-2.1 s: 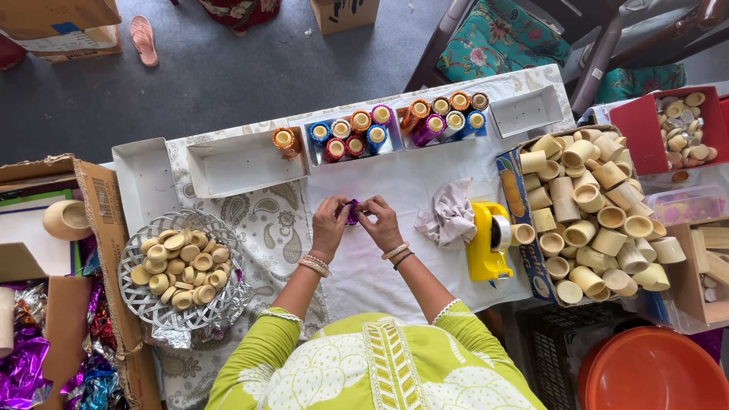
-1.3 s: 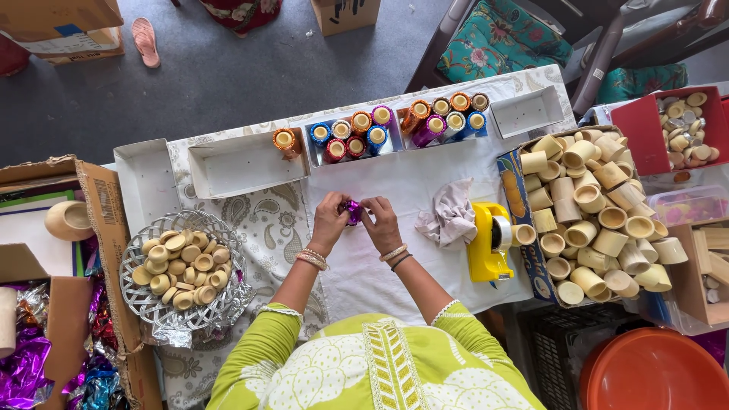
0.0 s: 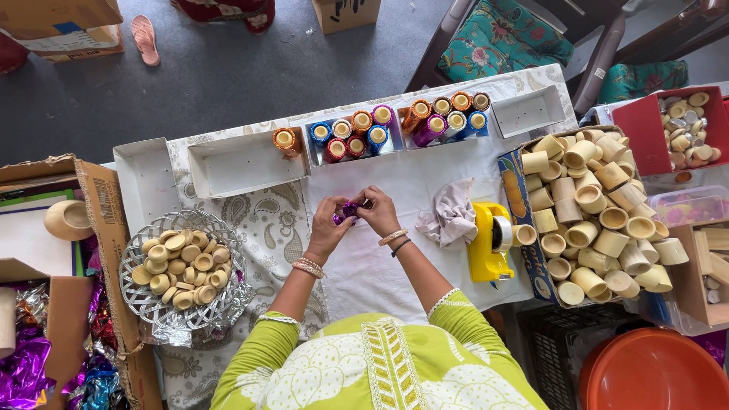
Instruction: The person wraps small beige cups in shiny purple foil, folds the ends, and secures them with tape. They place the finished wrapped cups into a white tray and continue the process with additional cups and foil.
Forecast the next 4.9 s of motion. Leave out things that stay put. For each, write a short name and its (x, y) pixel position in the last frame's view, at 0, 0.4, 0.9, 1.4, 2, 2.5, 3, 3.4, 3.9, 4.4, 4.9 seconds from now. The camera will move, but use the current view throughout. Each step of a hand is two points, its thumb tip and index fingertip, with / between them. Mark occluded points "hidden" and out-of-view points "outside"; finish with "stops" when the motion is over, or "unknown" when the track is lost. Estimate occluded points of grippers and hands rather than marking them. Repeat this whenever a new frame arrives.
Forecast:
left hand: (352, 218)/(346, 200) (347, 214)/(347, 206) (349, 214)/(348, 210) (348, 216)/(349, 204) (345, 225)/(352, 212) (341, 231)/(347, 213) (350, 232)/(352, 212) (344, 228)/(351, 211) stops
right hand: (356, 208)/(353, 202) (360, 211)/(357, 206) (356, 215)/(356, 206) (356, 214)/(357, 206) (359, 217)/(358, 212) (355, 210)/(358, 203) (360, 211)/(359, 201) (439, 246)/(443, 239) (511, 262)/(514, 258) (510, 261)/(508, 262) (509, 259)/(504, 260)

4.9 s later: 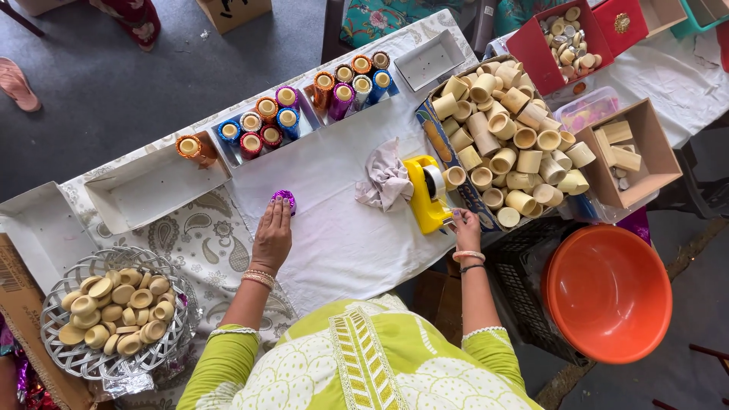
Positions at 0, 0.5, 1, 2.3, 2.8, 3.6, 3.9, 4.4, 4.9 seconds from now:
piece of clear tape: hidden (455, 224) (456, 229) (286, 197) hidden hidden hidden hidden hidden
left hand: (284, 221)/(284, 200) (286, 222)/(286, 202) (285, 224)/(287, 203) (289, 230)/(289, 209) (290, 229)/(290, 215) (299, 208)/(291, 187) (293, 209)/(277, 187) (265, 203)/(266, 189) (294, 205)/(283, 180)
right hand: (456, 209)/(452, 212) (460, 219)/(466, 218) (458, 228)/(465, 227) (285, 198)/(289, 189) (287, 203)/(292, 186) (306, 188)/(299, 194) (320, 190)/(320, 200) (293, 205)/(294, 179) (289, 200)/(284, 174)

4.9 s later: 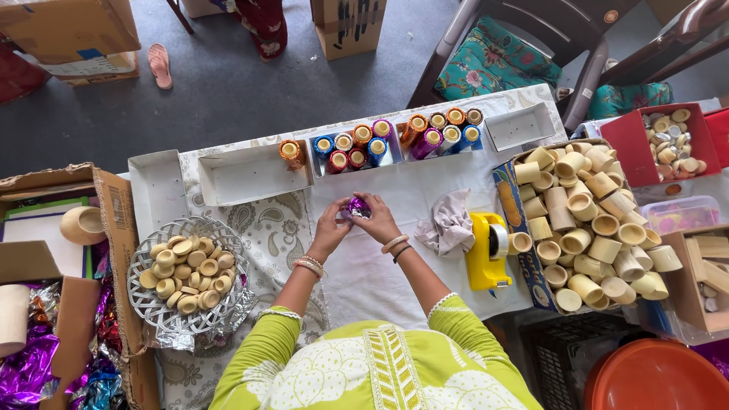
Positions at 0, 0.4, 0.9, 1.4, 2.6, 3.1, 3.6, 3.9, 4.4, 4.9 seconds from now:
left hand: (353, 222)/(350, 197) (356, 223)/(352, 195) (356, 223)/(353, 194) (345, 219)/(350, 197) (345, 209)/(348, 197) (348, 216)/(347, 213) (339, 210)/(339, 201) (346, 202)/(341, 200) (350, 212)/(346, 207) (354, 216)/(348, 208)
right hand: (352, 217)/(354, 192) (355, 213)/(353, 199) (381, 199)/(373, 188) (353, 211)/(356, 196) (352, 220)/(353, 215) (353, 222)/(353, 215) (356, 219)/(352, 207) (364, 216)/(355, 207) (355, 196)/(357, 194) (354, 199)/(357, 196)

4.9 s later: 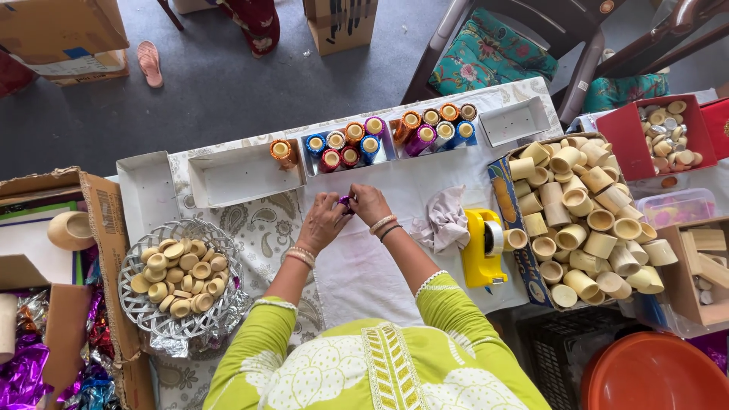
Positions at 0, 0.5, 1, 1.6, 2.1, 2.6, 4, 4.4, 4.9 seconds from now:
left hand: (350, 216)/(344, 208) (337, 218)/(346, 208) stops
right hand: (350, 198)/(353, 195) (348, 200)/(351, 196) (348, 201)/(349, 195) (345, 201)/(345, 196) (361, 202)/(355, 195) (352, 211)/(351, 203) (350, 218)/(345, 205) stops

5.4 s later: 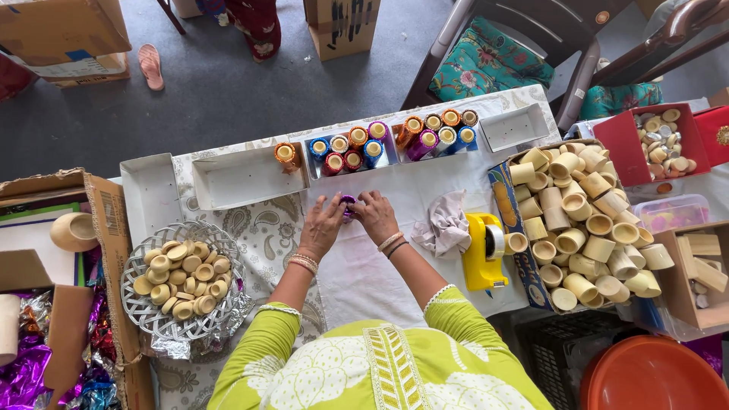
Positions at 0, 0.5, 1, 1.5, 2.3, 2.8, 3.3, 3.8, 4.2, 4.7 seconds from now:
piece of clear tape: hidden hidden hidden hidden hidden hidden hidden (493, 280) (482, 264) (346, 209)
right hand: (352, 215)/(350, 205) (351, 215)/(349, 205) (350, 218)/(347, 206) (351, 215)/(350, 210) (450, 267)/(450, 260) (499, 283)/(501, 274) (498, 274)/(497, 271) (495, 275)/(498, 276) (474, 260)/(477, 256) (351, 221)/(345, 205)

